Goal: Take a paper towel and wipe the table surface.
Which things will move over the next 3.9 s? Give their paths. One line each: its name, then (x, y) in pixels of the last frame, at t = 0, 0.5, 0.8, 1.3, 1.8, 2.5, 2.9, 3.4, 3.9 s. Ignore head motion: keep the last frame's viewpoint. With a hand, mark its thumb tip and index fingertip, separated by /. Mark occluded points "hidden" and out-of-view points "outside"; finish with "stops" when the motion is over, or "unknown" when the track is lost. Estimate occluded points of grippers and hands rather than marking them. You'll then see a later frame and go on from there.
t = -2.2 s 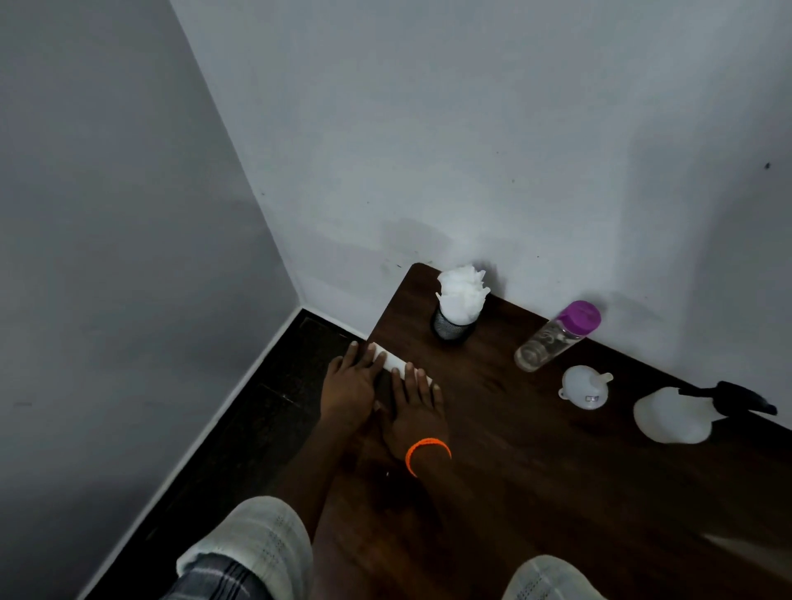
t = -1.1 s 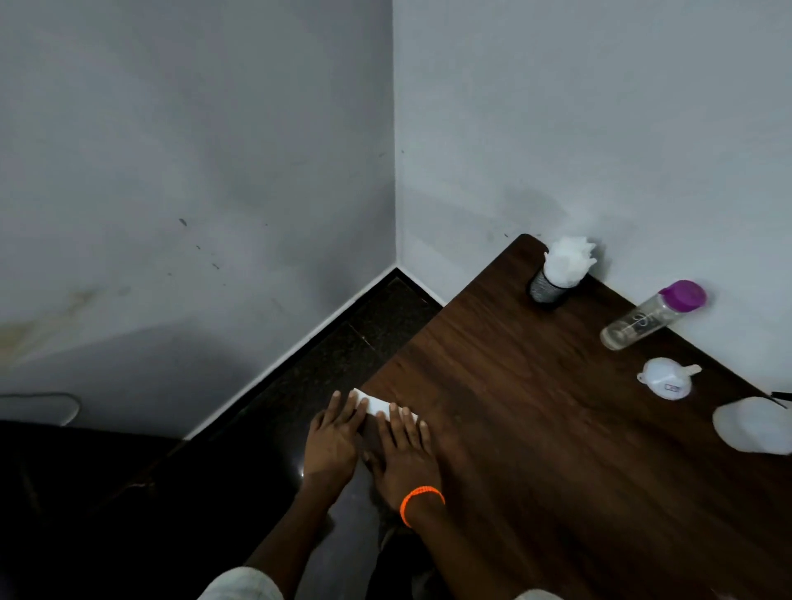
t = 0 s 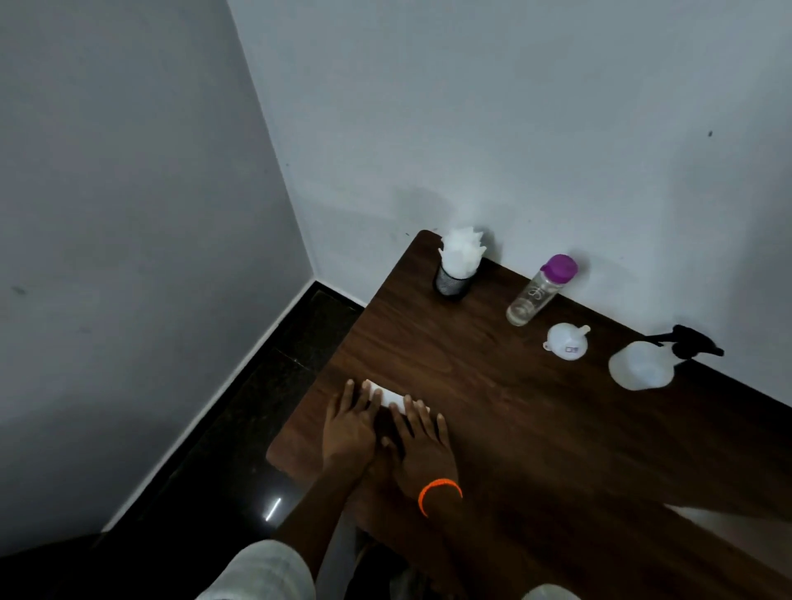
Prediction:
folded white paper towel: (392, 400) (447, 334) (482, 323) (514, 360) (465, 417) (436, 518) (500, 501) (539, 408) (580, 375)
left hand: (383, 444)/(373, 411) (434, 359)/(436, 322) (469, 345)/(473, 314) (497, 371)/(507, 349) (436, 440)/(452, 404) (424, 584)/(415, 534) (481, 532)/(483, 486) (529, 430)/(528, 392) (566, 395)/(568, 364)
right hand: (388, 446)/(393, 415) (438, 364)/(446, 340) (475, 349)/(486, 328) (498, 387)/(518, 368) (447, 455)/(464, 428) (434, 575)/(441, 529) (492, 554)/(501, 513) (530, 441)/(540, 415) (576, 401)/(583, 380)

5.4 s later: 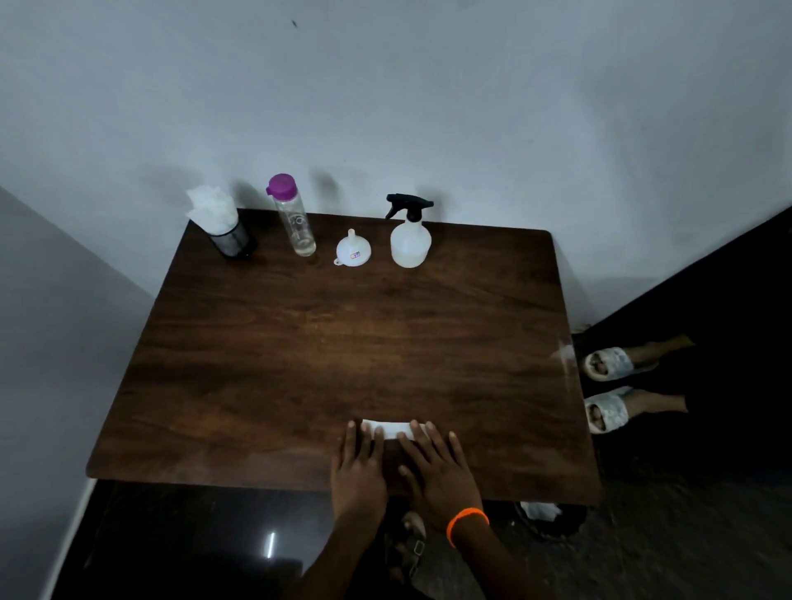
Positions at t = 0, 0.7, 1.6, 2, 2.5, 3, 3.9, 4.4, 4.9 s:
folded white paper towel: (392, 429) (429, 314) (476, 300) (468, 359) (468, 428) (513, 406) (515, 271) (536, 300) (547, 383)
left hand: (385, 483)/(375, 448) (424, 336)/(417, 306) (471, 321)/(467, 295) (459, 385)/(455, 353) (461, 480)/(450, 461) (511, 434)/(498, 399) (512, 284)/(507, 264) (529, 312)/(527, 291) (534, 401)/(534, 375)
right hand: (406, 474)/(404, 439) (434, 341)/(437, 318) (480, 324)/(485, 308) (471, 389)/(476, 366) (478, 471)/(479, 438) (523, 439)/(521, 417) (522, 291)/(525, 276) (539, 323)/(546, 308) (555, 413)/(557, 390)

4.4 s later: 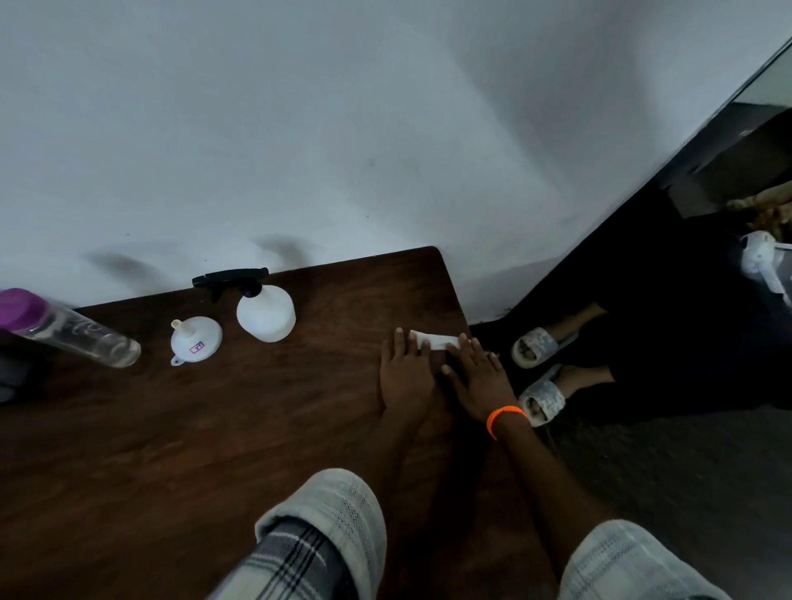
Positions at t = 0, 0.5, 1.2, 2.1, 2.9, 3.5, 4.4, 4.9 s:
folded white paper towel: (437, 341) (470, 448) (447, 591) outside outside outside outside outside
left hand: (431, 363)/(424, 334) (459, 483)/(453, 443) outside/(427, 588) outside outside outside outside outside
right hand: (447, 369)/(451, 344) (485, 486)/(484, 445) outside/(463, 594) outside outside outside outside outside

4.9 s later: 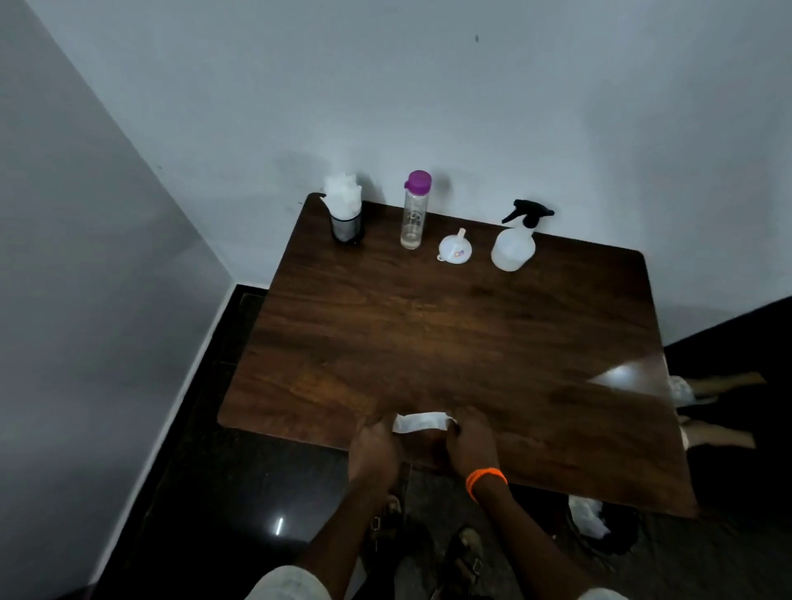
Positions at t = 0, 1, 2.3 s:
folded white paper towel: (423, 422) (479, 418) (753, 540)
left hand: (394, 428)/(399, 414) (476, 438)/(481, 426) (757, 546)/(749, 540)
right hand: (452, 431)/(450, 422) (477, 441)/(474, 422) (750, 559)/(753, 545)

